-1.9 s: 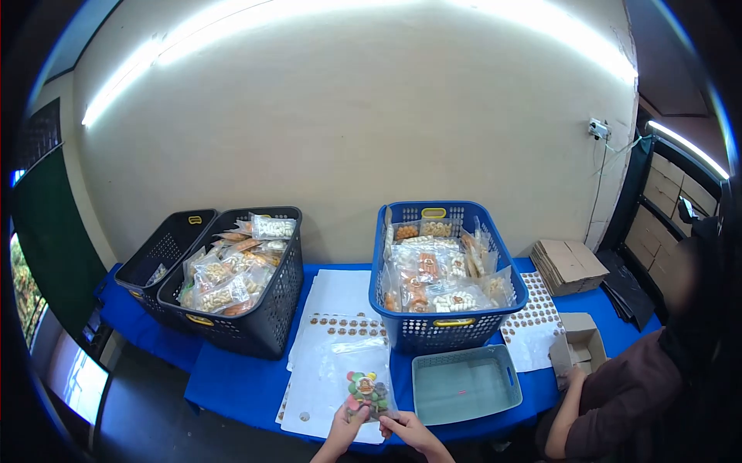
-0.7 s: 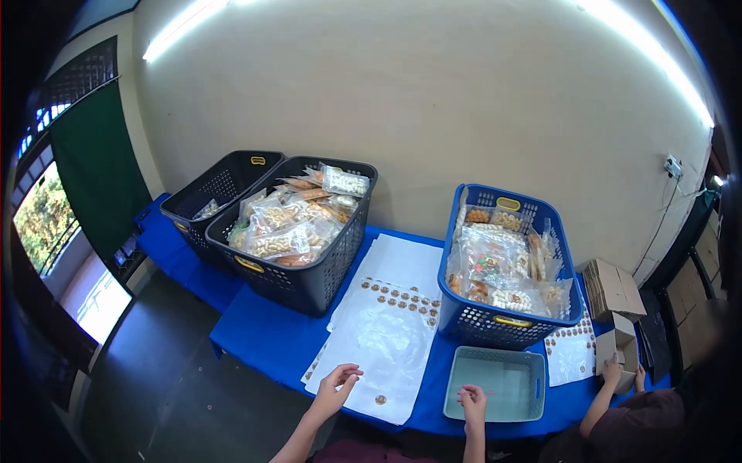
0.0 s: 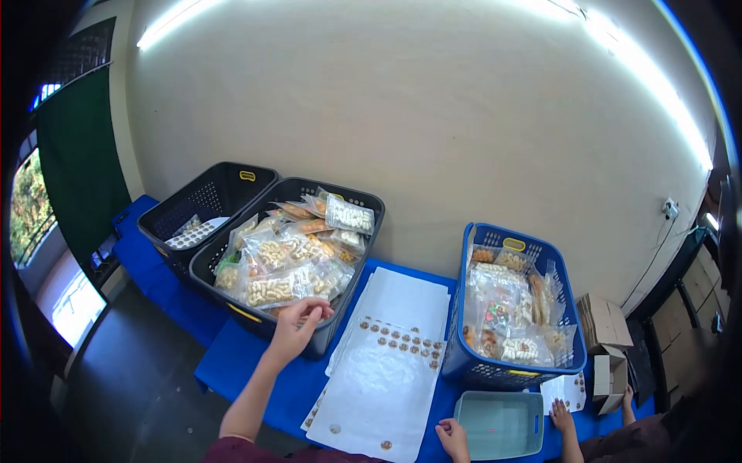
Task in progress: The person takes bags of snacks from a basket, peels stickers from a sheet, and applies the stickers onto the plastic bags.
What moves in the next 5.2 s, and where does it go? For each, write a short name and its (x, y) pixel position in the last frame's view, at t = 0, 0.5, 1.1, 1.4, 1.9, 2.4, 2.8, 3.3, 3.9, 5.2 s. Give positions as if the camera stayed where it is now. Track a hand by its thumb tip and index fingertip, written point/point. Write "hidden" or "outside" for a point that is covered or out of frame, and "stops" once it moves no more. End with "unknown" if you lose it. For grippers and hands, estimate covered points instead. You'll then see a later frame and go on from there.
clear bag of orange snacks: (311, 226) (311, 224) (328, 203) (350, 329) (325, 379) (357, 358) (367, 381) (356, 377) (352, 386) (382, 419)
left hand: (320, 310)/(326, 306) (309, 247)/(306, 237) (299, 222)/(304, 218) (321, 312)/(332, 316) (311, 338)/(317, 347) (353, 363)/(362, 353) (359, 382)/(365, 377) (354, 373)/(357, 374) (355, 381)/(355, 383) (379, 416)/(383, 411)
right hand: (435, 427)/(440, 423) (387, 407)/(397, 403) (358, 403)/(366, 398) (398, 384)/(387, 377) (356, 381)/(361, 361) (360, 380)/(369, 381) (368, 379)/(370, 382) (362, 376)/(365, 375) (362, 382)/(360, 380) (388, 417)/(388, 414)

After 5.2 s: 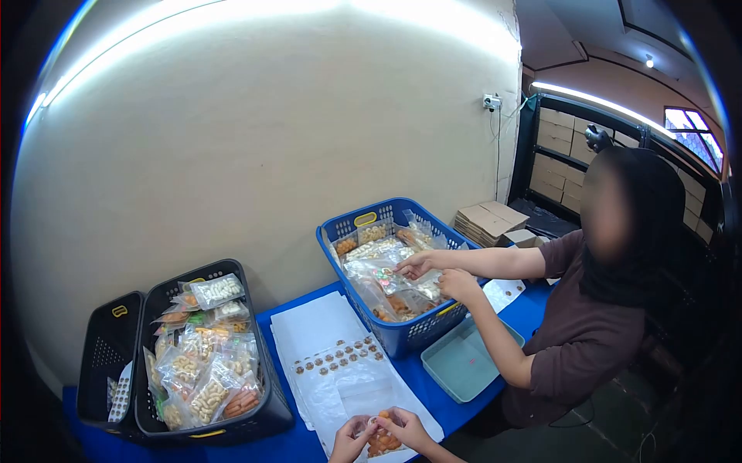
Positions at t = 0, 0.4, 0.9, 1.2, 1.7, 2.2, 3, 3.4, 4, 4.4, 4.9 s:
clear bag of orange snacks: (378, 426) (425, 425) (466, 452) (485, 460) outside outside outside outside outside outside outside
left hand: (374, 426)/(373, 420) (417, 429)/(414, 419) (440, 450)/(441, 445) (455, 445)/(459, 443) (484, 456)/(484, 453) outside outside/(480, 461) outside/(469, 460) outside outside outside
right hand: (380, 421)/(378, 419) (427, 426)/(421, 421) (457, 458)/(452, 447) (498, 459)/(495, 444) (495, 457)/(499, 454) outside outside outside outside outside outside

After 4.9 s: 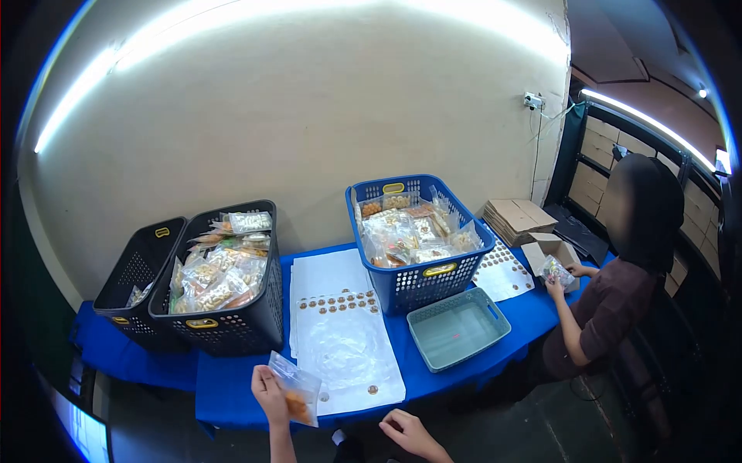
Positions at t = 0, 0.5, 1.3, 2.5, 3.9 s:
clear bag of orange snacks: (294, 392) (434, 385) (388, 383) (393, 258) (393, 258)
left hand: (272, 368)/(281, 382) (382, 394)/(380, 379) (381, 388)/(388, 382) (203, 268)/(208, 265) (213, 231)/(218, 236)
right hand: (380, 426)/(385, 423) (415, 402)/(420, 393) (405, 402)/(399, 401) (346, 304)/(344, 308) (321, 328)/(315, 332)

